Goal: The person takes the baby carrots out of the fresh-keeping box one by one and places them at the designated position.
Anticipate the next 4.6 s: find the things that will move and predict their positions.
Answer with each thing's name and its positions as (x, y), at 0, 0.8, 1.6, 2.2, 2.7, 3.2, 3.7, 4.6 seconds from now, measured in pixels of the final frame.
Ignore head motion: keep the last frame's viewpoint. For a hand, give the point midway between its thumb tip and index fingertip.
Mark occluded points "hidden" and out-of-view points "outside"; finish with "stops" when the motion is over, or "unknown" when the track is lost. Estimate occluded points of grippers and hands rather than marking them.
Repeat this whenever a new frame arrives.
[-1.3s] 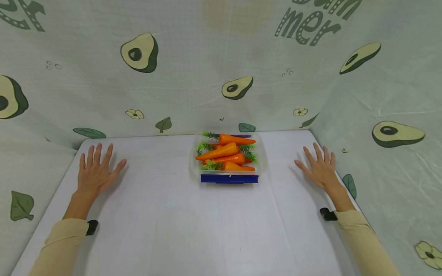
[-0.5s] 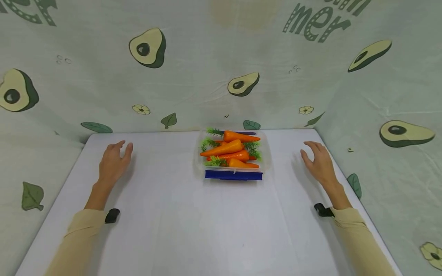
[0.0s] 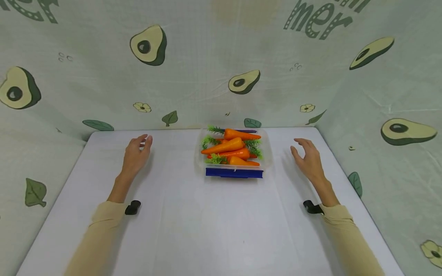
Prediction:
clear plastic box with blue latches: (233, 153) (233, 153) (233, 153) (233, 153) (230, 155) (227, 160) (224, 165) (219, 170)
left hand: (146, 136) (178, 135) (199, 140) (199, 141) (195, 145) (190, 150) (186, 156) (181, 160)
right hand: (297, 144) (278, 140) (270, 141) (269, 142) (267, 145) (263, 150) (261, 154) (256, 157)

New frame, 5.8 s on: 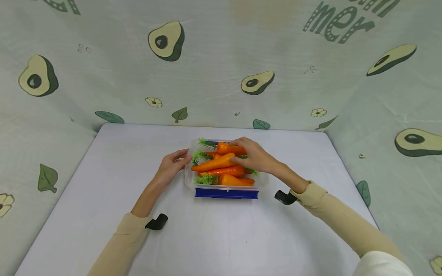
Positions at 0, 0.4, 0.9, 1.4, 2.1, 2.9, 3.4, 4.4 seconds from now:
orange carrot with green leaves: (218, 163) (217, 162) (219, 162) (225, 155) (247, 138) (273, 139) (274, 149) (273, 154)
right hand: (231, 154) (225, 162) (226, 163) (236, 156) (258, 144) (282, 145) (284, 155) (281, 157)

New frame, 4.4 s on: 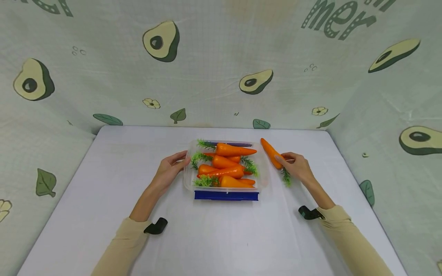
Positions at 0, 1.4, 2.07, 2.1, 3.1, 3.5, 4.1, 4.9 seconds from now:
orange carrot with green leaves: (233, 150) (233, 150) (226, 151) (226, 151) (231, 149) (242, 141) (275, 133) (296, 141)
right hand: (282, 158) (245, 146) (233, 152) (232, 152) (233, 150) (242, 142) (268, 133) (294, 139)

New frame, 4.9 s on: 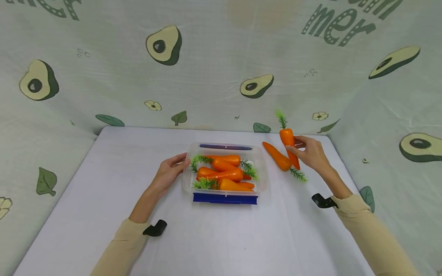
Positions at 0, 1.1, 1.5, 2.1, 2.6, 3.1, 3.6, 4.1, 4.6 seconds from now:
orange carrot with green leaves: (289, 146) (287, 154) (295, 160) stops
dark orange carrot with green leaves: (224, 176) (224, 176) (224, 176) (224, 176) (224, 176) (224, 176) (224, 176) (224, 174) (229, 165)
right hand: (293, 143) (293, 154) (295, 151) (286, 146) (268, 148) (248, 157) (235, 172) (232, 177) (239, 168)

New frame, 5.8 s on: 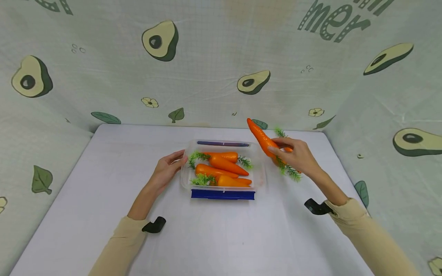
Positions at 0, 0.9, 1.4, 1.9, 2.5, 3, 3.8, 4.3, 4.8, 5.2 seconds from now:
dark orange carrot with green leaves: (263, 140) (268, 157) (268, 160) (272, 159) stops
orange carrot with green leaves: (231, 182) (231, 182) (231, 182) (231, 182) (231, 182) (231, 182) (231, 182) (229, 181) (236, 174) (244, 165)
right hand: (273, 146) (277, 162) (276, 166) (279, 162) (272, 156) (253, 158) (226, 177) (222, 182) (229, 172) (241, 157)

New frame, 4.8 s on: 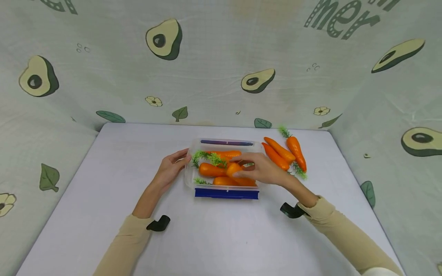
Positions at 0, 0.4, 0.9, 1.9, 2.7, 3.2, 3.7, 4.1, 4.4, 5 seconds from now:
orange carrot with green leaves: (240, 174) (248, 165) (263, 152) (298, 156) (313, 174) (313, 179) stops
right hand: (233, 171) (245, 157) (266, 137) (308, 141) (324, 160) (321, 164) (322, 162) (317, 154) (308, 149) (281, 146)

